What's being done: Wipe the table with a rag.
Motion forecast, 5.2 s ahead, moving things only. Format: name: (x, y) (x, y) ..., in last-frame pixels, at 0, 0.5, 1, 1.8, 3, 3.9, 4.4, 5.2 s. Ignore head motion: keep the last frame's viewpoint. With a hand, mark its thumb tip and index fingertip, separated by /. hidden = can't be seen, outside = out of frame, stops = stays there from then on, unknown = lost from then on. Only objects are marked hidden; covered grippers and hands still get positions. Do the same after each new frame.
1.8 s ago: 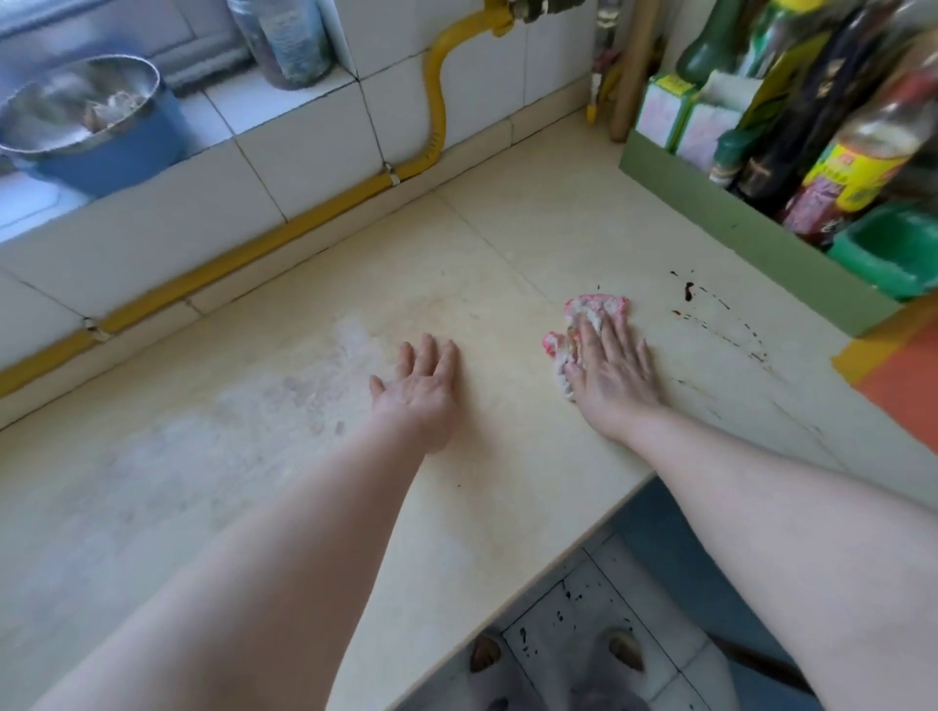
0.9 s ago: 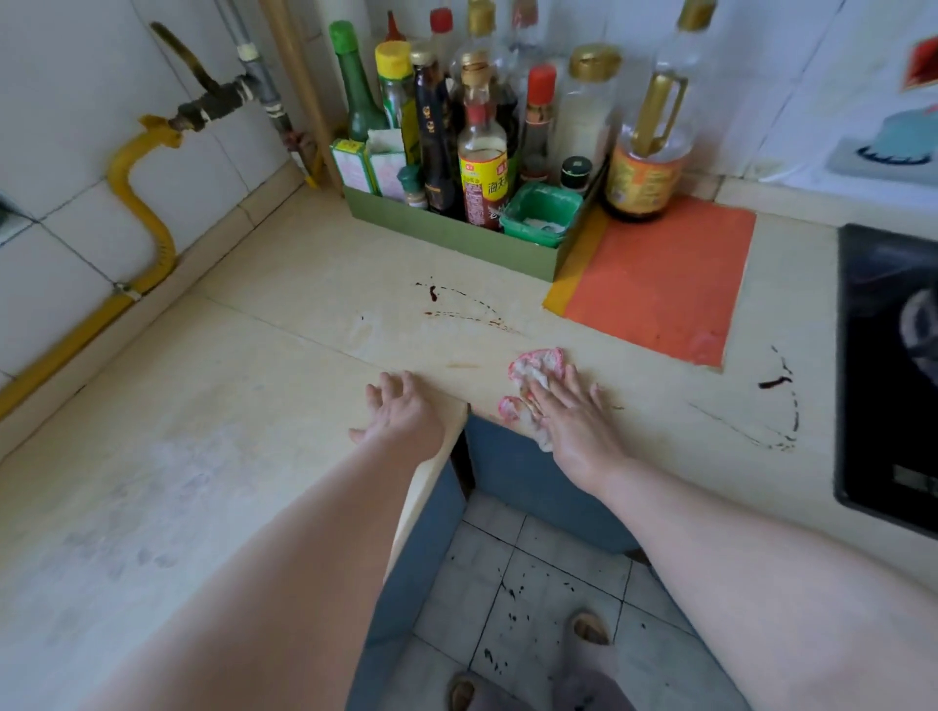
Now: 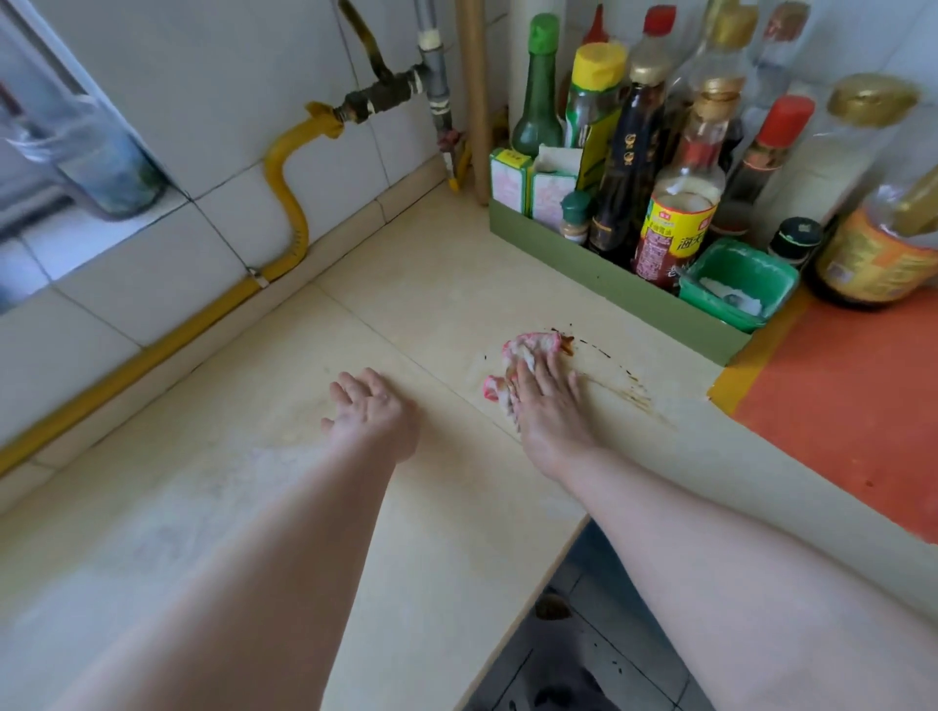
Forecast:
white rag with pink edging: (525, 367) (401, 294) (411, 260) (563, 341) (704, 461) outside outside outside
left hand: (403, 396)/(360, 365) (388, 376)/(338, 344) (392, 381)/(337, 341) (562, 347)/(556, 305) (721, 505)/(722, 438) outside outside outside
right hand: (521, 393)/(526, 347) (401, 315)/(398, 281) (412, 282)/(407, 245) (666, 374)/(643, 337) outside outside outside outside

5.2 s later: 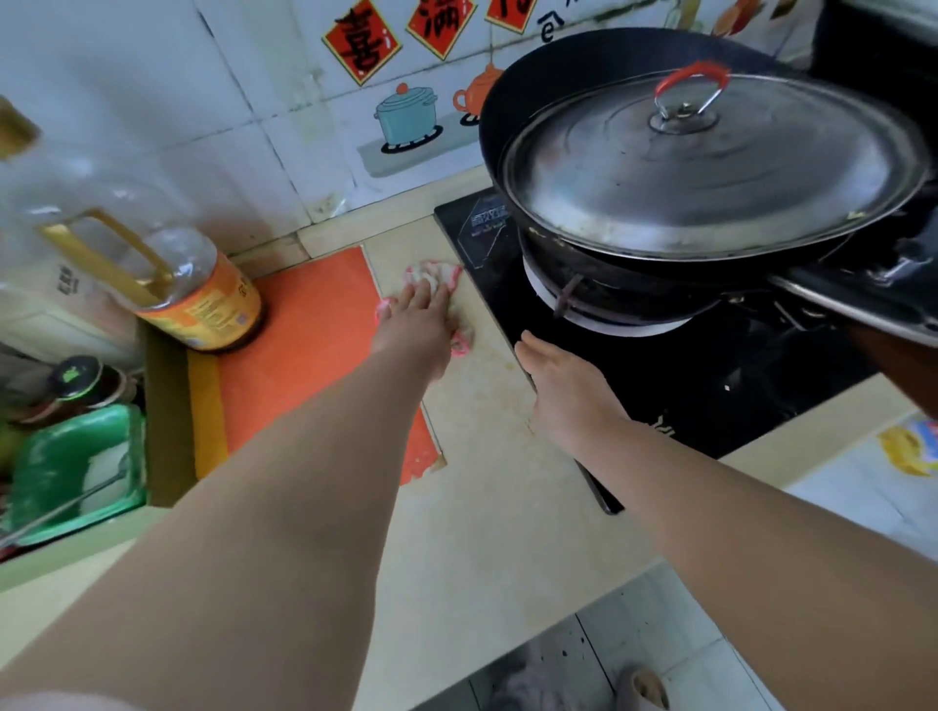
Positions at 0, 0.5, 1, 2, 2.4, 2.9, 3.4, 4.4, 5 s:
white rag with pink edging: (432, 298) (487, 409) (475, 397) (458, 311) (530, 427) (433, 580) (470, 548) (12, 658) outside
left hand: (434, 324)/(439, 275) (476, 370)/(486, 374) (460, 430)/(478, 368) (442, 324)/(464, 283) (500, 460)/(541, 400) (411, 647)/(430, 541) (492, 582)/(464, 513) (37, 676)/outside outside
right hand: (546, 388)/(516, 338) (622, 442)/(583, 399) (609, 442)/(568, 414) (559, 387)/(523, 352) (671, 450)/(620, 413) (640, 542)/(594, 534) (637, 537)/(593, 540) (191, 646)/(136, 611) outside

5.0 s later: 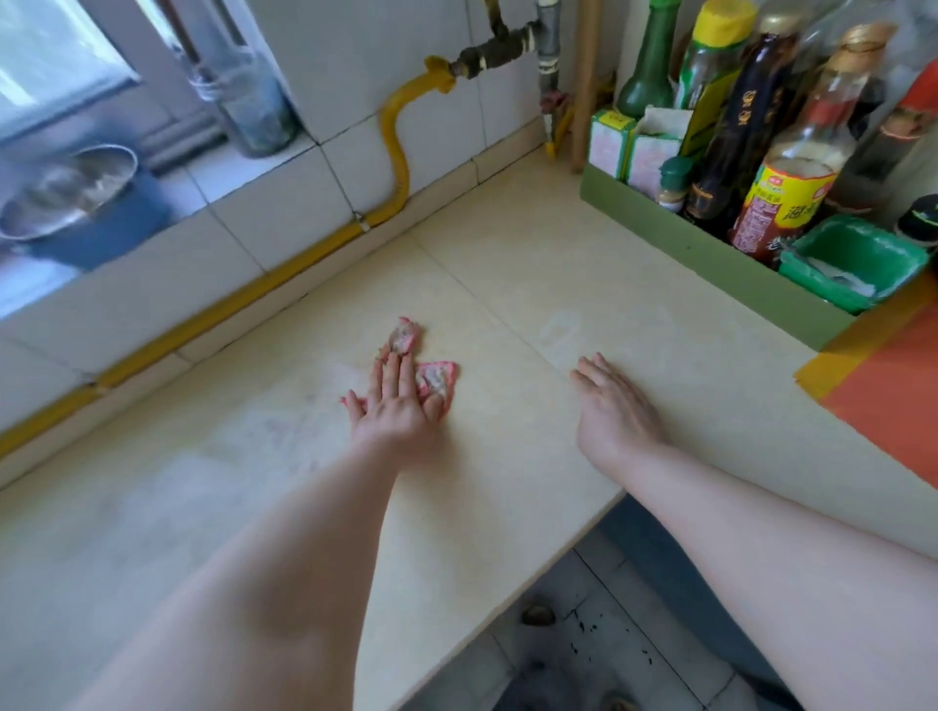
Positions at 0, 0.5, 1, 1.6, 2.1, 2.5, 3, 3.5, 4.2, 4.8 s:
white rag with pink edging: (416, 369) (397, 454) (385, 568) outside outside outside outside outside outside outside
left hand: (435, 390)/(404, 350) (443, 468)/(386, 435) (428, 597)/(378, 533) outside outside outside outside outside outside outside
right hand: (597, 400)/(574, 356) (608, 463)/(563, 430) (508, 553)/(464, 502) outside outside outside outside outside outside outside

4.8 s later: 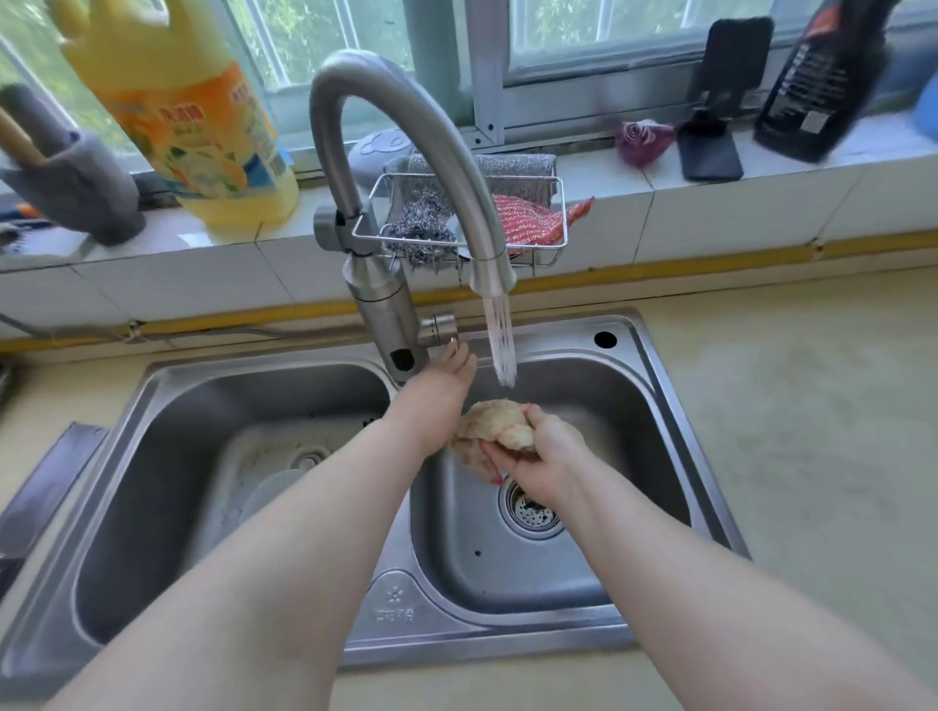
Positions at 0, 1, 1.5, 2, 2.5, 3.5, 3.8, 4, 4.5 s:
white rag with pink edging: (492, 434) (545, 468) (527, 499) (537, 483) (530, 474) (541, 506) (533, 486) (526, 476) (516, 459)
left hand: (441, 391)/(473, 344) (519, 468)/(530, 462) (516, 499)/(520, 504) (559, 492)/(560, 487) (534, 491)/(532, 488) (546, 499)/(541, 497) (474, 462)/(475, 466) (474, 460)/(486, 462) (460, 453)/(473, 454)
right hand: (520, 403)/(504, 410) (570, 463)/(542, 456) (535, 491)/(529, 485) (549, 449)/(505, 469) (539, 438)/(510, 444) (534, 461)/(517, 480) (522, 441)/(517, 463) (527, 433)/(505, 450) (510, 431)/(502, 436)

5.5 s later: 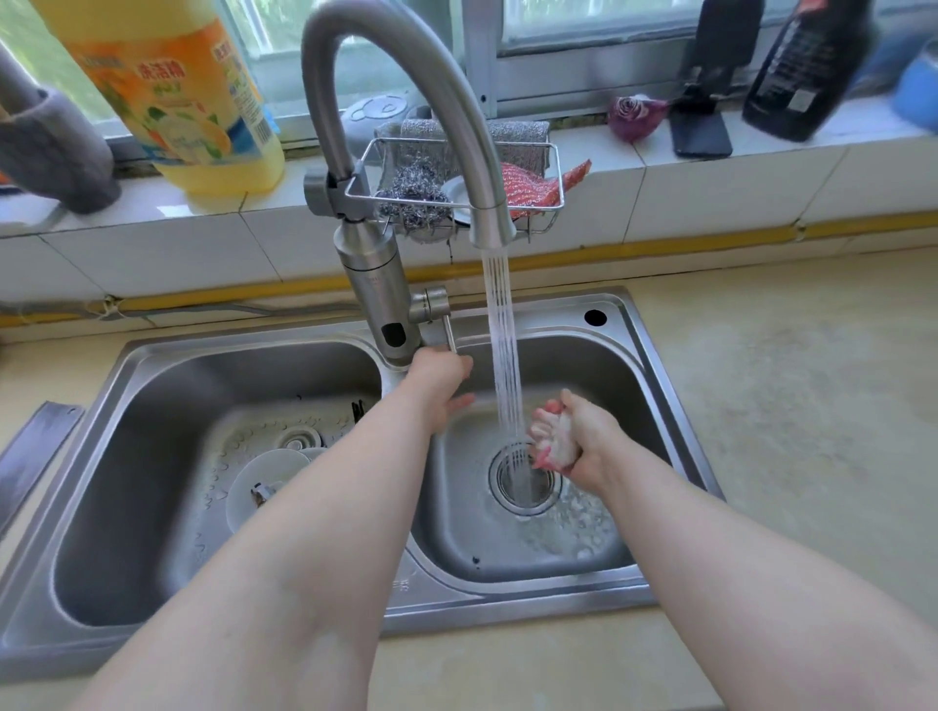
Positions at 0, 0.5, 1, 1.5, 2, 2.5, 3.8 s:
white rag with pink edging: (555, 437) (548, 419) (569, 423) (587, 421) (616, 406) (647, 453) (416, 108)
metal faucet lever: (448, 328) (444, 302) stops
left hand: (469, 366)/(456, 354) (450, 323)/(439, 309) (432, 285)/(433, 278) (548, 387)/(546, 380) (546, 359)/(564, 342) (518, 279)/(557, 276) outside
right hand: (558, 397)/(551, 409) (546, 387)/(526, 393) (562, 394)/(557, 395) (572, 385)/(565, 386) (663, 375)/(631, 357) (774, 325)/(703, 301) outside

